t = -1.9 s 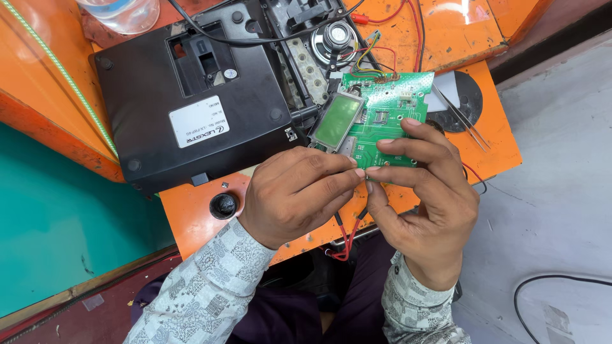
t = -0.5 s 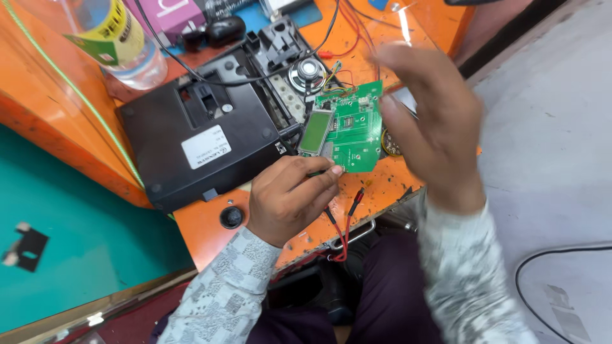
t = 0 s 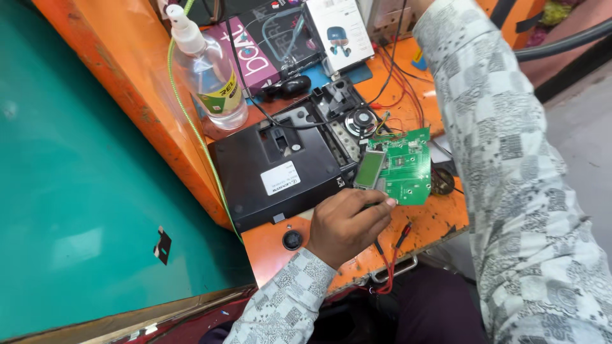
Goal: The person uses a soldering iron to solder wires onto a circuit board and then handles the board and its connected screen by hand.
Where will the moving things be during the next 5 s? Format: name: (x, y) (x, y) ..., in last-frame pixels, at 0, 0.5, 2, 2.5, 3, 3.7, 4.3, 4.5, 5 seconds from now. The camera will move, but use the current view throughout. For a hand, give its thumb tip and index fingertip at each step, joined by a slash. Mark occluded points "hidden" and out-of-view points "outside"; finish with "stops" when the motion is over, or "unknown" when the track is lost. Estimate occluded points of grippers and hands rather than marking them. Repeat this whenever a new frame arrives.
green circuit board with LCD screen: (398, 167) (400, 169) (390, 155) (388, 155) (389, 156) (395, 157) (390, 159) (389, 159) (380, 159)
yellow-handled soldering iron: hidden hidden (480, 226) (434, 231) (431, 230) (428, 229) (432, 227) stops
left hand: (387, 210)/(389, 204) (388, 212)/(391, 206) (376, 200)/(371, 199) (373, 201)/(370, 200) (374, 203)/(371, 201) (381, 203)/(377, 199) (377, 206)/(376, 201) (375, 207)/(373, 200) (370, 206)/(368, 197)

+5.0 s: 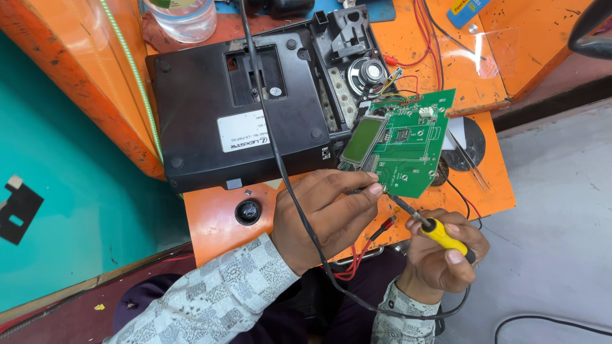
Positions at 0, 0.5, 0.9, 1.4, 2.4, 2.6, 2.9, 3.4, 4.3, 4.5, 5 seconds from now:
green circuit board with LCD screen: (404, 143) (403, 141) (406, 144) (412, 150) (421, 154) (420, 152) (427, 150) (424, 146) (423, 147) stops
yellow-handled soldering iron: (433, 229) (435, 230) (437, 232) (434, 236) (448, 240) (441, 239) (440, 235) (431, 236) stops
left hand: (375, 201)/(376, 190) (375, 199)/(375, 189) (376, 203)/(378, 188) (377, 204)/(380, 199) (381, 205)/(381, 204) (380, 203)/(381, 204) (386, 203)/(386, 197) (384, 201)/(382, 195) stops
right hand: (454, 256)/(453, 226) (457, 255)/(450, 230) (460, 259)/(452, 231) (451, 265)/(455, 238) (462, 267)/(464, 238) (456, 268)/(458, 237) (457, 264)/(455, 233) (450, 263)/(447, 234) stops

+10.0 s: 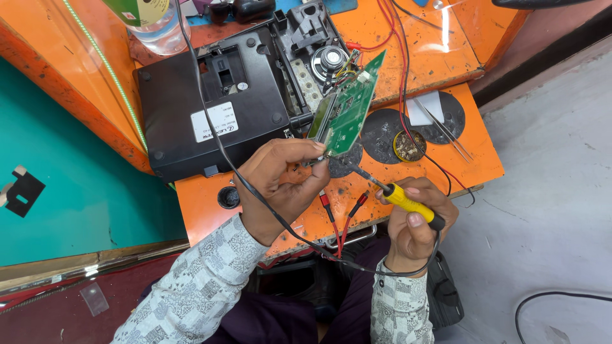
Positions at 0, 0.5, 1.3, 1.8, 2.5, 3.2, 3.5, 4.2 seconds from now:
yellow-handled soldering iron: (396, 194) (391, 194) (384, 195) (382, 194) (382, 194) (381, 194) (386, 194) (387, 194)
left hand: (325, 159)/(314, 150) (323, 158)/(295, 149) (320, 161)/(293, 150) (320, 161)/(289, 151) (320, 160)/(287, 155) (318, 160)/(285, 156) (319, 159)/(284, 156) (320, 159)/(300, 142)

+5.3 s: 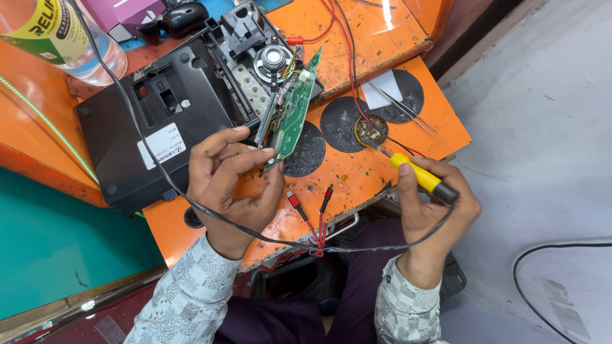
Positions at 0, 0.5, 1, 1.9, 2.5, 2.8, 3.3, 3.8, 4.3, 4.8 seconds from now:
yellow-handled soldering iron: (403, 163) (400, 155) (391, 154) (351, 188) stops
right hand: (405, 165)/(418, 162) (400, 159)/(413, 154) (393, 157)/(405, 154) (362, 204)/(370, 185) (361, 202)/(368, 183) (361, 202)/(366, 181) (361, 202)/(367, 184) (357, 203)/(366, 185) stops

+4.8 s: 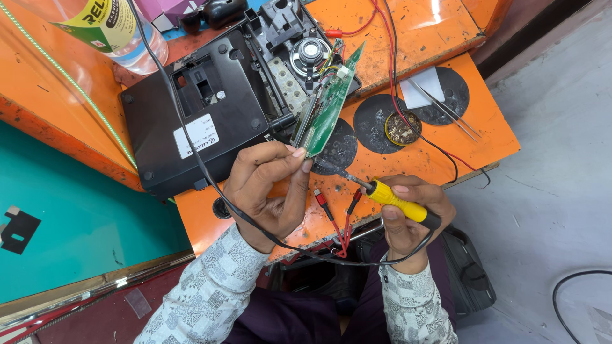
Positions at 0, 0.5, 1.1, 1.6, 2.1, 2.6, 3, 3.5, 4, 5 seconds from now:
green circuit board with LCD screen: (329, 103) (328, 103) (332, 107) (325, 113) (312, 113) (317, 117) (331, 115) (326, 108) stops
yellow-handled soldering iron: (381, 192) (381, 192) (428, 180) (446, 176) (454, 176) (420, 201) (391, 201) (375, 198) stops
left hand: (307, 161)/(299, 157) (306, 161)/(298, 158) (311, 162)/(265, 137) (316, 163)/(283, 144) (312, 164)/(282, 145) (309, 166)/(284, 157) (314, 163)/(289, 156) (305, 162)/(271, 152) (305, 163)/(275, 157) (307, 166)/(287, 153)
right hand: (389, 209)/(400, 189) (389, 209)/(400, 189) (432, 208)/(448, 185) (446, 208)/(461, 189) (454, 208)/(469, 188) (430, 215)/(438, 200) (402, 220)/(407, 193) (384, 218)/(387, 191) stops

